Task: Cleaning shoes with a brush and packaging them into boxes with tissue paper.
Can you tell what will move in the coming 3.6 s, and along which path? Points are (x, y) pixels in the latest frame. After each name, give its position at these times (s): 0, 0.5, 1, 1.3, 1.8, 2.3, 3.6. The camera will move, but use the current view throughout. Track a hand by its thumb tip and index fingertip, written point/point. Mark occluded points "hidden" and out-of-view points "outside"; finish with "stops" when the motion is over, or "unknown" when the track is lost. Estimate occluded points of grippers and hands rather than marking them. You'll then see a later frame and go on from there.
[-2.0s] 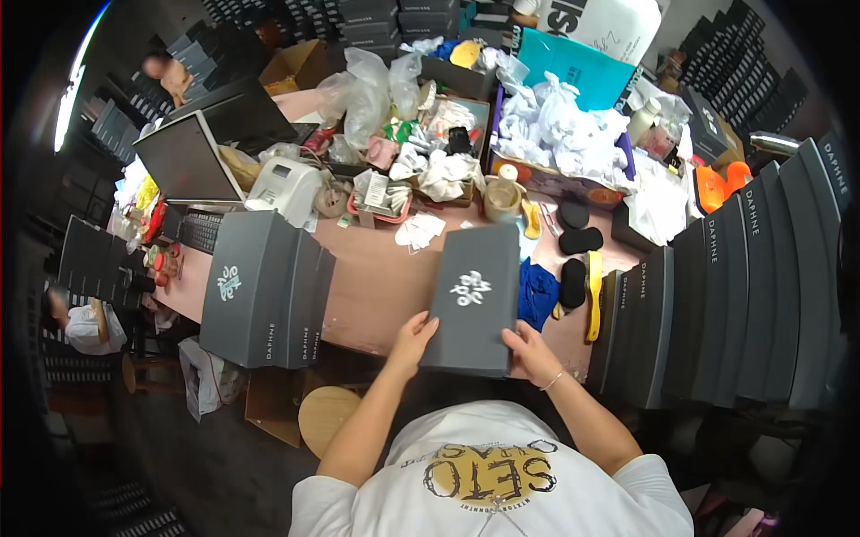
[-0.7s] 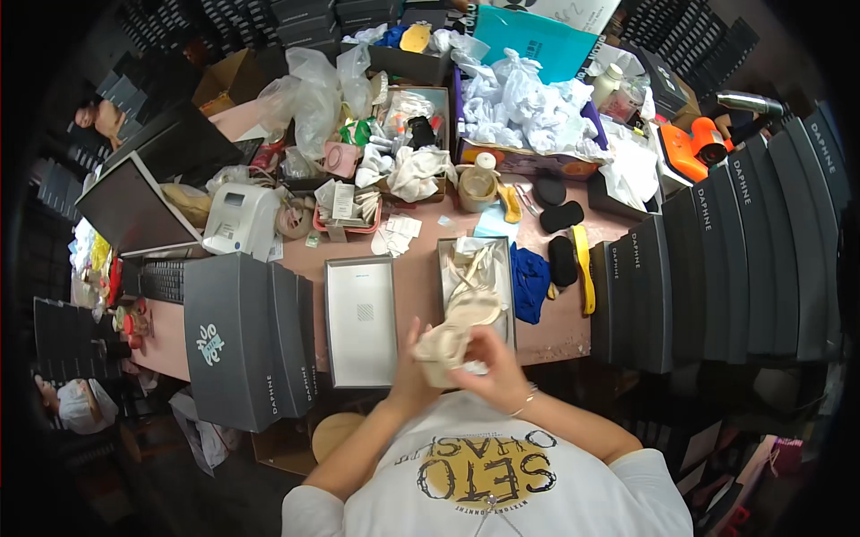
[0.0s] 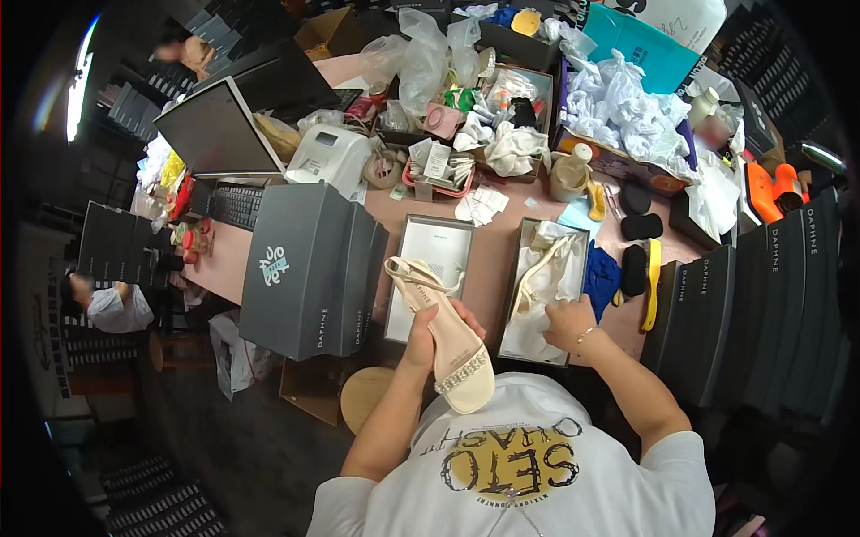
cream heeled sandal: (443, 333) (475, 324) (488, 317) (481, 319) (466, 309) (439, 292) (431, 282)
white tissue wad: hidden (536, 361) (480, 356) (466, 364) (469, 357) (446, 327) hidden
left hand: (433, 301)/(462, 315) (455, 308)/(488, 296) (453, 291)/(510, 304) (453, 296)/(497, 298) (457, 298)/(486, 299) (442, 283)/(452, 274) (471, 325)/(481, 325)
right hand: (551, 333)/(553, 317) (532, 378)/(533, 343) (491, 395)/(478, 341) (477, 392)/(472, 357) (476, 377)/(479, 343) (466, 233)/(455, 235) (484, 332)/(481, 322)

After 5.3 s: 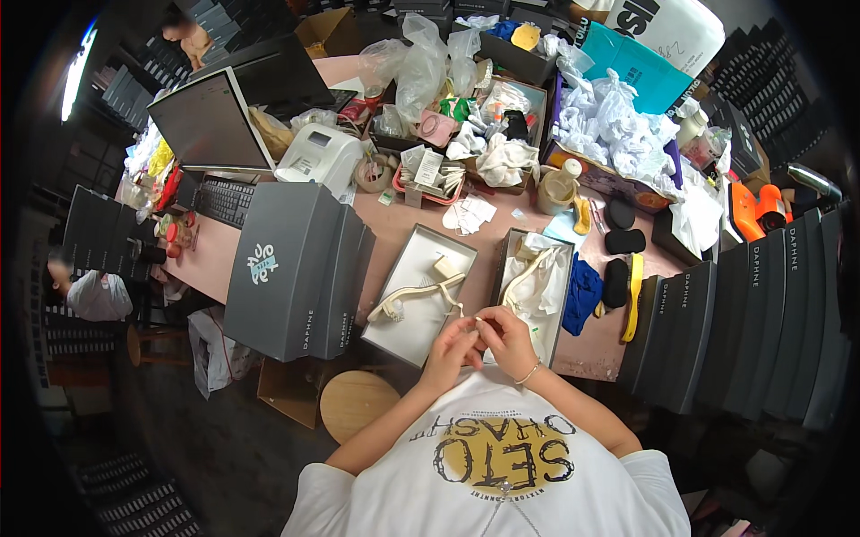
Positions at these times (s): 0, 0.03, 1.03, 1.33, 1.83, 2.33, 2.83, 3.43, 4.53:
small cream strap piece: (476, 325) (475, 325) (483, 327) (481, 328) (480, 332) (460, 340) (448, 312) (459, 310) (473, 306)
left hand: (476, 334)/(482, 328) (476, 334)/(481, 327) (475, 339)/(475, 327) (470, 336)/(474, 328) (469, 338)/(473, 317) (458, 335)/(464, 313) (432, 312)/(437, 299) (455, 317)/(462, 317) (467, 311)/(468, 301)
right hand: (482, 323)/(480, 319) (481, 324)/(479, 321) (493, 320)/(490, 324) (491, 323)/(489, 326) (489, 330)/(489, 328) (479, 341)/(471, 323) (459, 316)/(458, 314) (476, 325)/(471, 312) (477, 309)/(475, 312)

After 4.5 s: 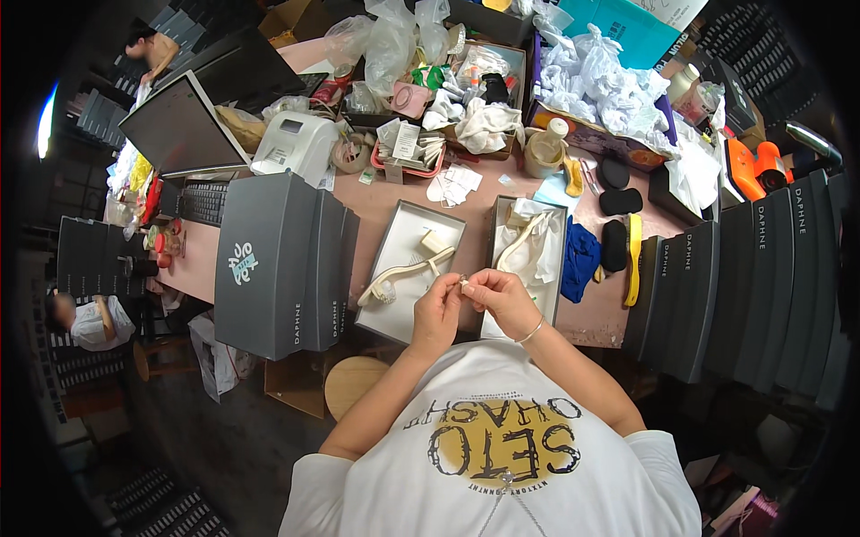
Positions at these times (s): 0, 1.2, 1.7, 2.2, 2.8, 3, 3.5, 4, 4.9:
cream heeled sandal: (517, 244) (517, 244) (517, 244) (517, 244) (517, 244) (517, 244) (519, 250) (500, 248) (435, 263)
small cream strap piece: (464, 283) (466, 284) (472, 272) (462, 273) (464, 259) hidden hidden hidden hidden
left hand: (458, 288)/(458, 278) (459, 293)/(460, 282) (462, 287)/(469, 280) (456, 283)/(462, 271) (452, 270)/(460, 260) (429, 251)/(428, 237) (410, 265)/(410, 260) (452, 269)/(466, 265) (400, 262)/(412, 242)
right hand: (468, 286)/(467, 289) (468, 292)/(471, 283) (474, 263)/(476, 265) (465, 264)/(460, 269) (491, 239)/(489, 247) (516, 224)/(509, 234) (499, 277)/(509, 273) (461, 316)/(467, 299) (527, 261)/(518, 250)

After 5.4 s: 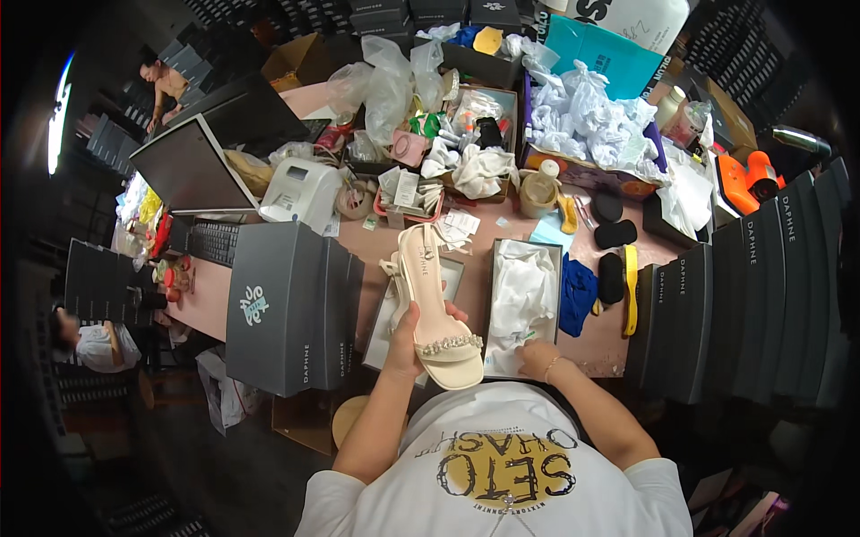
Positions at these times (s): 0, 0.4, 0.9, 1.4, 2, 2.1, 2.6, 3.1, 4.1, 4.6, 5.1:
cream heeled sandal: (435, 309) (440, 316) (430, 321) (483, 327) (449, 319) (451, 323) (470, 326) (464, 334) (487, 330) (487, 341) (477, 342)
white tissue wad: hidden hidden hidden (525, 361) (491, 362) (499, 370) (499, 374) (492, 375) (540, 342) (498, 334) (474, 356)
left hand: (408, 301)/(442, 286) (391, 300)/(436, 287) (407, 301)/(440, 292) (477, 323)/(490, 318) (454, 304)/(458, 302) (448, 306)/(454, 305) (465, 317)/(472, 310) (460, 323)/(464, 317) (461, 317)/(478, 313) (479, 326)/(487, 316) (470, 322)/(482, 318)
right hand: (522, 364)/(519, 355) (508, 332)/(507, 319) (514, 333)/(515, 321) (523, 348)/(524, 339) (490, 349)/(496, 341) (496, 355)/(502, 346) (495, 362)/(498, 349) (483, 368)/(495, 354) (539, 351)/(537, 329) (504, 347)/(500, 323) (478, 382)/(482, 341)

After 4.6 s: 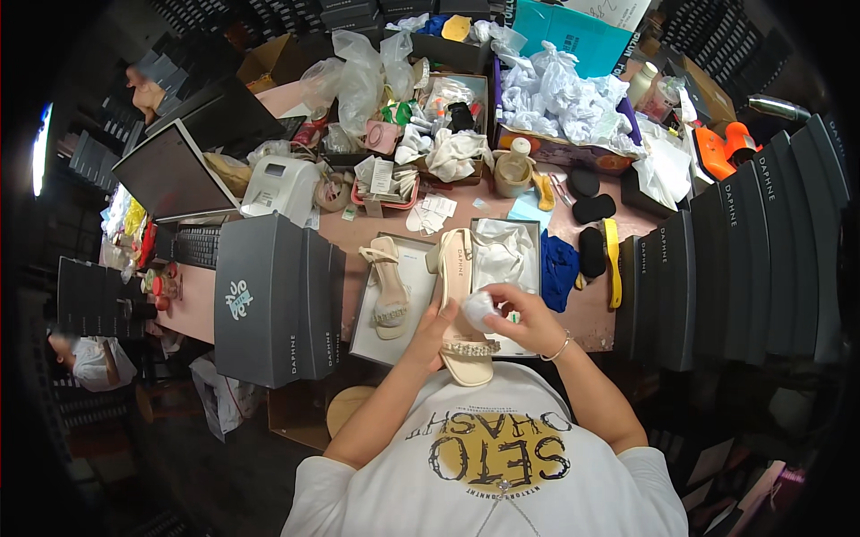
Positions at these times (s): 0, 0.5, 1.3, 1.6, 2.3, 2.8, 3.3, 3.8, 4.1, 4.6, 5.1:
cream heeled sandal: (461, 307) (456, 313) (450, 297) (431, 292) (409, 291) (467, 298) (441, 311) (448, 320) (477, 260) (473, 282) (499, 278)
white tissue wad: (480, 310) (458, 333) (449, 340) (434, 335) (424, 332) (478, 338) (466, 347) (476, 355) hidden hidden hidden
white tissue piece: hidden hidden hidden hidden hidden (552, 305) (574, 123) hidden hidden hidden hidden
left hand: (460, 303)/(468, 293) (452, 301)/(464, 297) (447, 292)/(459, 287) (427, 291)/(441, 282) (393, 279)/(420, 276) (462, 291)/(470, 288) (432, 311)/(437, 303) (418, 321)/(444, 307) (467, 297)/(459, 271) (445, 278)/(480, 282) (506, 302)/(512, 287)
right hand: (486, 322)/(481, 299) (464, 359)/(464, 317) (491, 312)/(501, 262) (490, 279)/(489, 261) (505, 336)/(502, 324) (554, 300)/(555, 293) (572, 131)/(569, 131) (566, 130)/(560, 123) (536, 249)/(497, 245) (490, 323)/(488, 323) (533, 335)/(527, 321)

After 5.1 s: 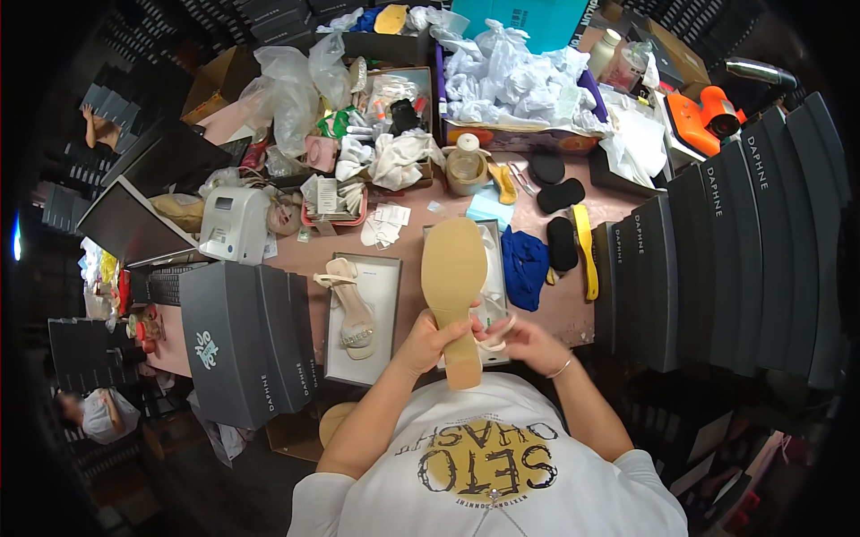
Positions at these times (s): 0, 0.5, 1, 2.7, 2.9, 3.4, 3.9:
cream heeled sandal: (456, 295) (456, 315) (474, 331) (432, 349) (414, 349) (435, 342) (420, 339)
yellow shoe brush: (586, 250) (576, 238) (496, 331) (418, 258) (482, 245) (480, 246) (511, 252)
left hand: (465, 322)/(472, 302) (463, 339)/(473, 326) (473, 353)/(475, 340) (443, 362)/(444, 360) (435, 365)/(435, 363) (451, 362)/(450, 354) (439, 362)/(437, 350)
right hand: (502, 345)/(495, 330) (578, 258)/(580, 241) (573, 279)/(576, 254) (444, 310)/(427, 278) (486, 280)/(481, 243) (485, 369)/(450, 358) (523, 290)/(517, 255)

